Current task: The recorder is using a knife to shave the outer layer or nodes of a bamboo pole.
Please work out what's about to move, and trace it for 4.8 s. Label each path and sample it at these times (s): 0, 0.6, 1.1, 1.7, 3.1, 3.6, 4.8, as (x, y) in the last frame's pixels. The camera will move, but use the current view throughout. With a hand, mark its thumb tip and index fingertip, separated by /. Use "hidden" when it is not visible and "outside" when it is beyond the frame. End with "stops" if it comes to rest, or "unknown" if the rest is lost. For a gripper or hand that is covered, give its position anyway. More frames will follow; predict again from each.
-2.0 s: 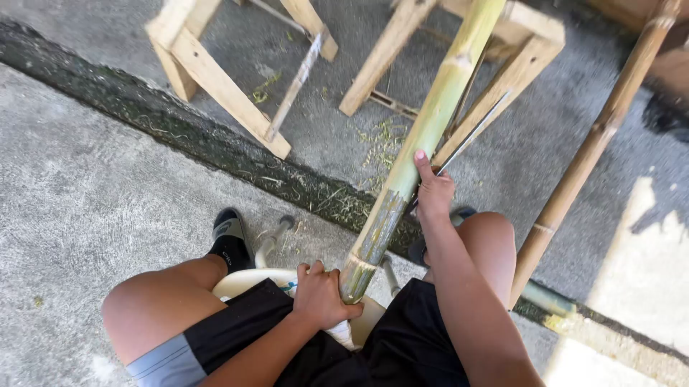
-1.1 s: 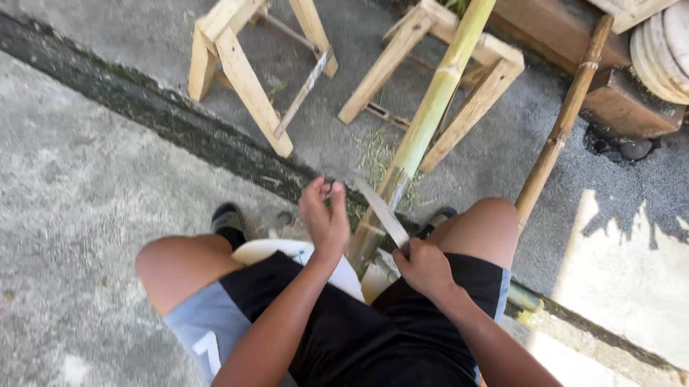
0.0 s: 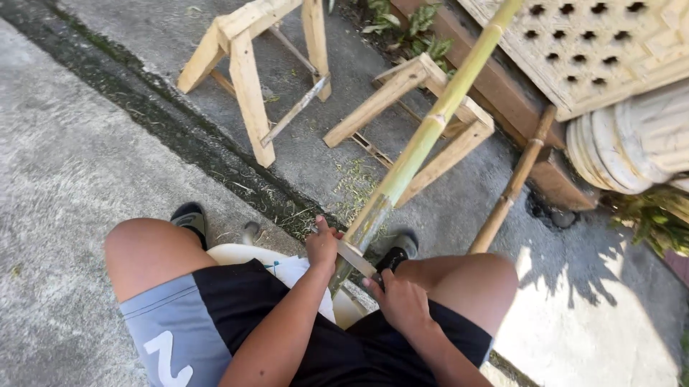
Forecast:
knife with dark handle: (354, 259) (360, 255) (362, 252) (362, 251) (367, 239) (368, 249) (369, 246)
left hand: (319, 215)/(337, 231) (318, 208)/(339, 221) (335, 203)/(347, 226) (331, 203)/(350, 230) (332, 197)/(346, 226) (334, 202)/(352, 231) (339, 202)/(355, 226)
right hand: (366, 282)/(385, 283) (381, 281)/(394, 272) (379, 277)/(395, 277) (376, 278)/(395, 279) (383, 260)/(405, 260) (384, 272)/(404, 274) (386, 267)/(405, 271)

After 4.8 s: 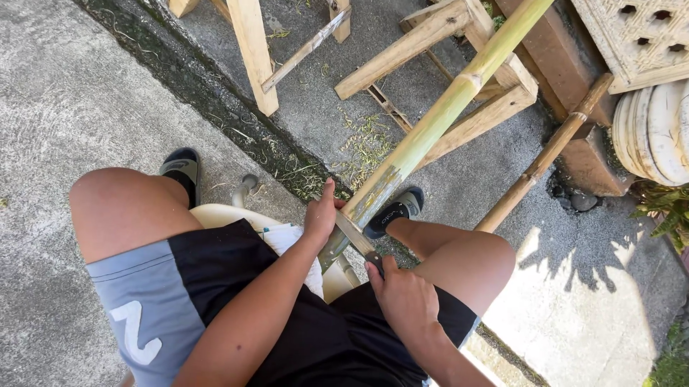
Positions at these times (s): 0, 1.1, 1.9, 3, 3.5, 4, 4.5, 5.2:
right hand: (369, 267)/(389, 273) (367, 266)/(388, 272) (371, 266)/(392, 273) (369, 261)/(391, 266) (373, 270)/(393, 268) (370, 257)/(387, 244) (367, 268)/(385, 256) (370, 266)/(388, 254)

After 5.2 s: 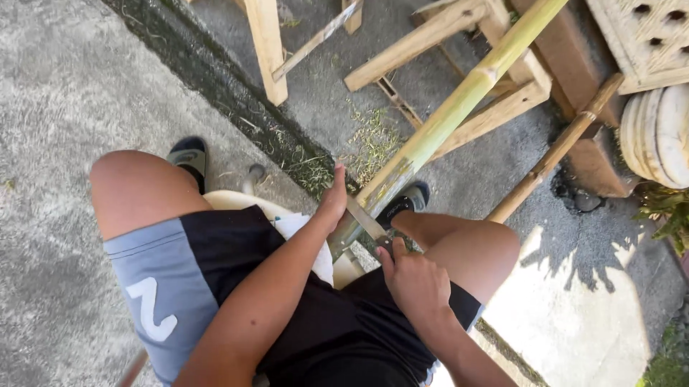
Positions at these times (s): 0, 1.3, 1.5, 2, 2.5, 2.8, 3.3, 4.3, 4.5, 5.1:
knife with dark handle: (365, 219) (386, 203) (403, 191) (361, 211) (358, 220) (356, 221) (361, 211) (378, 206) stops
left hand: (338, 168)/(352, 200) (366, 148)/(364, 179) (381, 134)/(378, 164) (338, 160)/(323, 200) (364, 185)/(364, 162) (352, 181)/(353, 162) (357, 182)/(357, 166) (377, 171)/(376, 163) (377, 172)/(377, 165) (379, 166)/(377, 169)
right hand: (380, 252)/(398, 242) (401, 228)/(417, 223) (416, 213)/(431, 213) (379, 241)/(393, 242) (382, 269)/(386, 242) (373, 299)/(372, 253) (355, 258)/(371, 250) (394, 249)/(404, 253) (395, 250)/(405, 254) (399, 245)/(409, 250)

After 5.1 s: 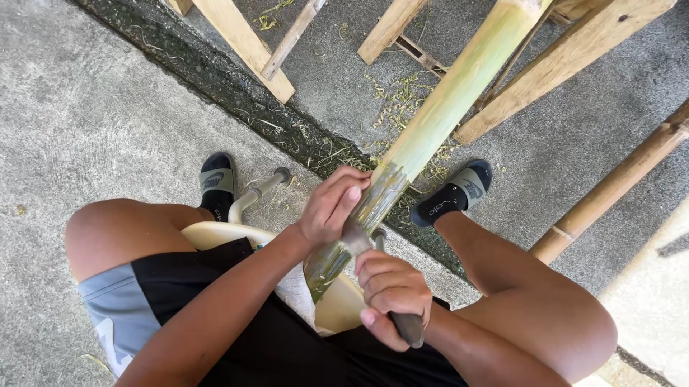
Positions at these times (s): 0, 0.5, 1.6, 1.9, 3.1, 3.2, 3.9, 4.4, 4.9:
knife with dark handle: (357, 242) (355, 242) (364, 225) (373, 217) (391, 199) (389, 207) (386, 211) (293, 302) (317, 270)
left hand: (358, 186)/(370, 182) (354, 188)/(365, 183) (362, 176)/(373, 168) (374, 165)/(383, 155) (390, 150)/(404, 135) (391, 148)/(407, 132) (364, 135)/(380, 102) (301, 242)/(310, 255) (313, 222)/(320, 230)
right hand: (364, 309)/(382, 315) (366, 310)/(384, 316) (373, 290)/(390, 296) (386, 281)/(399, 289) (398, 266)/(409, 276) (396, 273)/(410, 283) (384, 294)/(396, 289) outside/(259, 383) (316, 347)/(320, 318)

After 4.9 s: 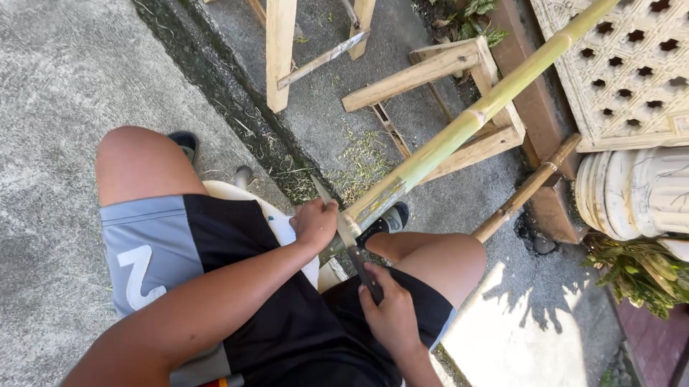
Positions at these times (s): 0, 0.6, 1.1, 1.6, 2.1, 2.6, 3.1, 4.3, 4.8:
knife with dark handle: (347, 235) (355, 233) (354, 233) (355, 233) (357, 234) (356, 233) (360, 235) (366, 224) (364, 230)
left hand: (335, 201)/(329, 211) (344, 182)/(335, 209) (338, 178)/(331, 209) (341, 176)/(338, 213) (338, 170)/(333, 204) (339, 173)/(334, 208) (339, 175)/(333, 207) (348, 170)/(341, 207) (352, 176)/(346, 214)
right hand: (363, 285)/(368, 264) (364, 256)/(377, 268) (362, 251)/(378, 271) (362, 250)/(378, 273) (359, 251)/(376, 268) (359, 252)/(375, 269) (361, 252)/(381, 270) (369, 245)/(389, 260) (371, 250)/(387, 272)

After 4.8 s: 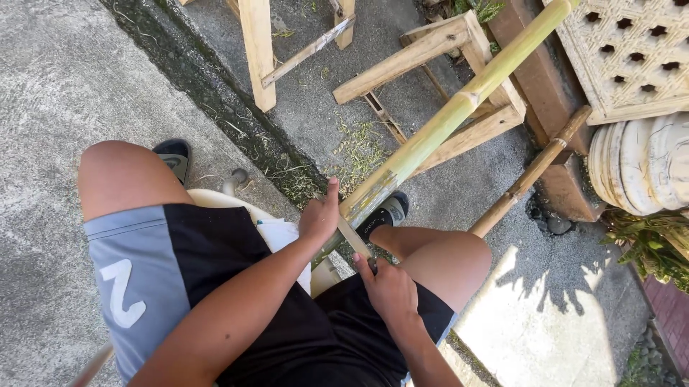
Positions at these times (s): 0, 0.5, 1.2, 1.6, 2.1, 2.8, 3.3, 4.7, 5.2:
knife with dark handle: (351, 235) (350, 234) (354, 227) (353, 240) (351, 239) (352, 240) (356, 229) (351, 241) (375, 217)
left hand: (335, 180)/(334, 218) (329, 180)/(330, 212) (332, 173)/(337, 211) (343, 185)/(341, 220) (340, 181)/(334, 213) (344, 183)/(340, 217) (341, 172)/(338, 214) (341, 184)/(333, 222) (366, 160)/(358, 203)
right hand: (357, 257)/(376, 277) (355, 259)/(379, 271) (359, 250)/(381, 264) (358, 260)/(375, 279) (354, 259)/(375, 274) (356, 263)/(374, 283) (356, 250)/(378, 266) (356, 263)/(375, 284) (377, 239)/(393, 257)

